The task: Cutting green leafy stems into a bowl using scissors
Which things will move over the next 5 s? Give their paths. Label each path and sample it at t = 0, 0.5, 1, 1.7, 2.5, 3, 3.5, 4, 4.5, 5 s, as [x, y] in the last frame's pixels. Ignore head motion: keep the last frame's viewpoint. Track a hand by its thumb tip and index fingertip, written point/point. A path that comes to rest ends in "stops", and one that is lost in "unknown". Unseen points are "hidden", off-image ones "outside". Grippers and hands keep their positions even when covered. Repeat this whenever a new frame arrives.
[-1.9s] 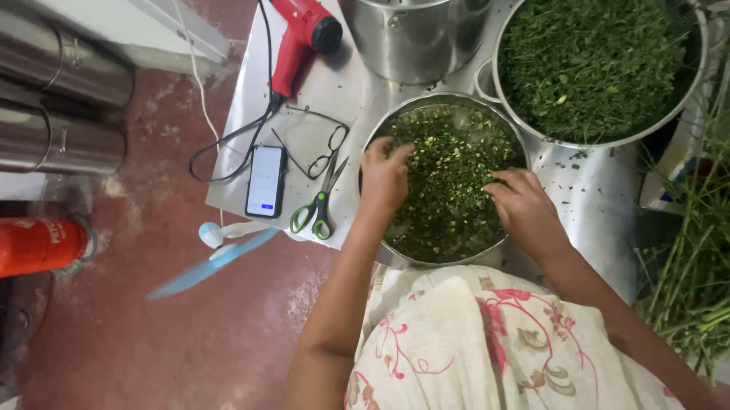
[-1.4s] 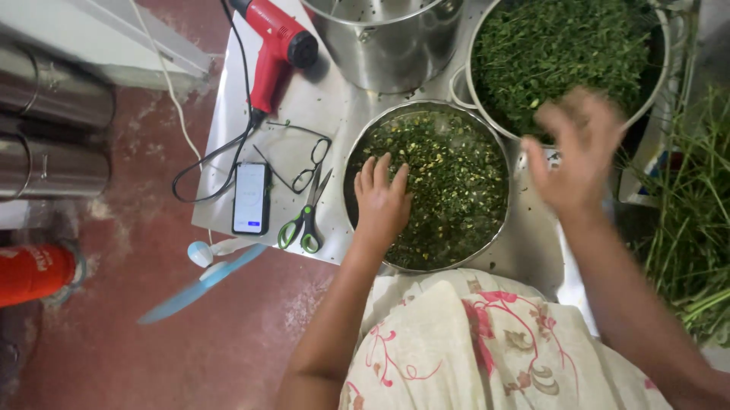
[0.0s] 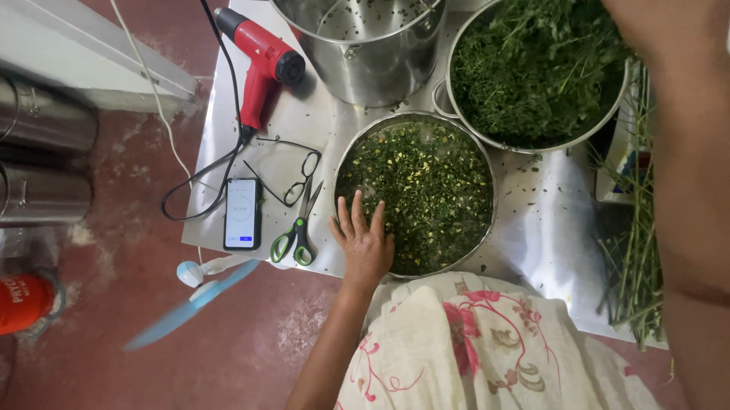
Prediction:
green and black scissors: [299, 227] [299, 227] [299, 227] [299, 227] [299, 227] [304, 230] [330, 277] [424, 251] [434, 234] [430, 243]
handful of leafy greens: hidden [504, 64] [404, 196] stops
long green leafy stem: hidden hidden hidden [571, 70] [436, 202] [431, 179] [432, 150] [410, 156] [407, 179] [412, 158]
left hand: [389, 237]/[382, 205] [389, 238]/[382, 204] [383, 227]/[389, 203] [485, 151]/[489, 143] [398, 213]/[398, 231] [303, 261]/[292, 233] [340, 289]/[338, 260] [408, 287]/[440, 263] [422, 271]/[448, 249] [412, 278]/[447, 252]

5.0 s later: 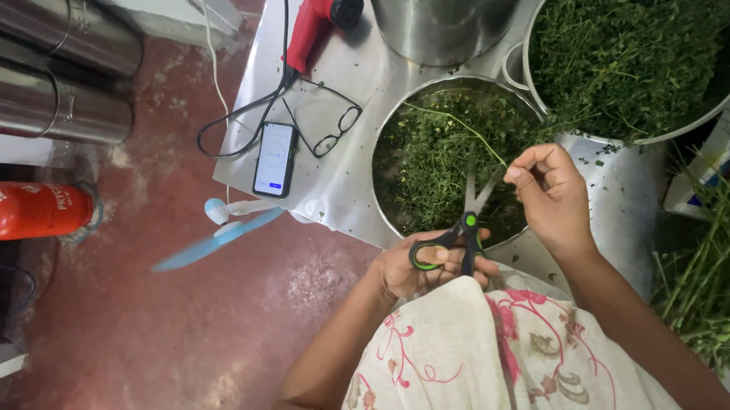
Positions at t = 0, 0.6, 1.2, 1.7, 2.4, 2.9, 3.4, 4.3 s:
green and black scissors: [469, 222] [473, 213] [458, 216] [464, 215] [466, 189] [446, 202] [402, 200] [385, 235]
handful of leafy greens: [440, 173] [440, 173] [440, 173] [440, 173] [440, 173] [440, 173] [440, 173] [463, 145]
long green leafy stem: [465, 126] [457, 143] [470, 144] [488, 146] [498, 193] hidden hidden hidden
left hand: [445, 255]/[485, 235] [448, 242]/[486, 231] [434, 247]/[478, 234] [450, 247]/[475, 232] [465, 223]/[479, 199] [447, 236]/[459, 214] [408, 224]/[414, 208] [387, 266]/[393, 245]
right hand: [512, 167]/[518, 163] [504, 176]/[508, 172] [523, 184]/[517, 176] [539, 189]/[530, 179] [531, 224]/[519, 208] [685, 217]/[670, 203] [675, 199]/[685, 182] [505, 150]/[502, 126]

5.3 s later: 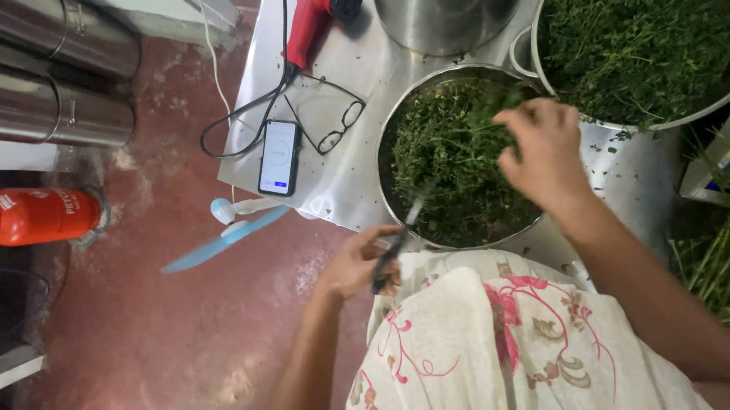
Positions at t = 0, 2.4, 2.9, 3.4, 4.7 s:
green and black scissors: [403, 233] [404, 206] [390, 203] [358, 208] hidden
handful of leafy greens: hidden hidden [575, 47] [523, 51] [478, 129]
left hand: [401, 264]/[404, 228] [409, 240]/[401, 207] [394, 237]/[388, 206] [367, 229]/[361, 214] [454, 110]/[467, 84]

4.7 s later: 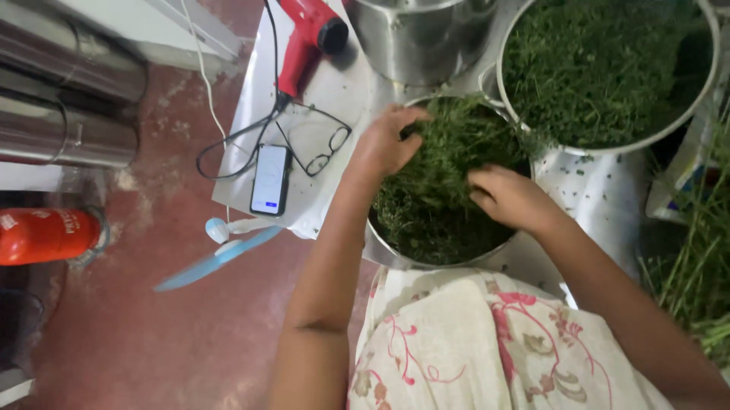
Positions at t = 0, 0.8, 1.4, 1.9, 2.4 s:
handful of leafy greens: [447, 154] [462, 157] [453, 153] [455, 157] hidden
left hand: [424, 136]/[435, 113] [437, 182]/[443, 145] [433, 162]/[434, 125] [412, 188]/[425, 164] [317, 85]/[301, 39]
right hand: [469, 195]/[466, 179] [502, 175]/[492, 162] [478, 140]/[464, 118] [466, 206]/[475, 176] [445, 222]/[458, 198]

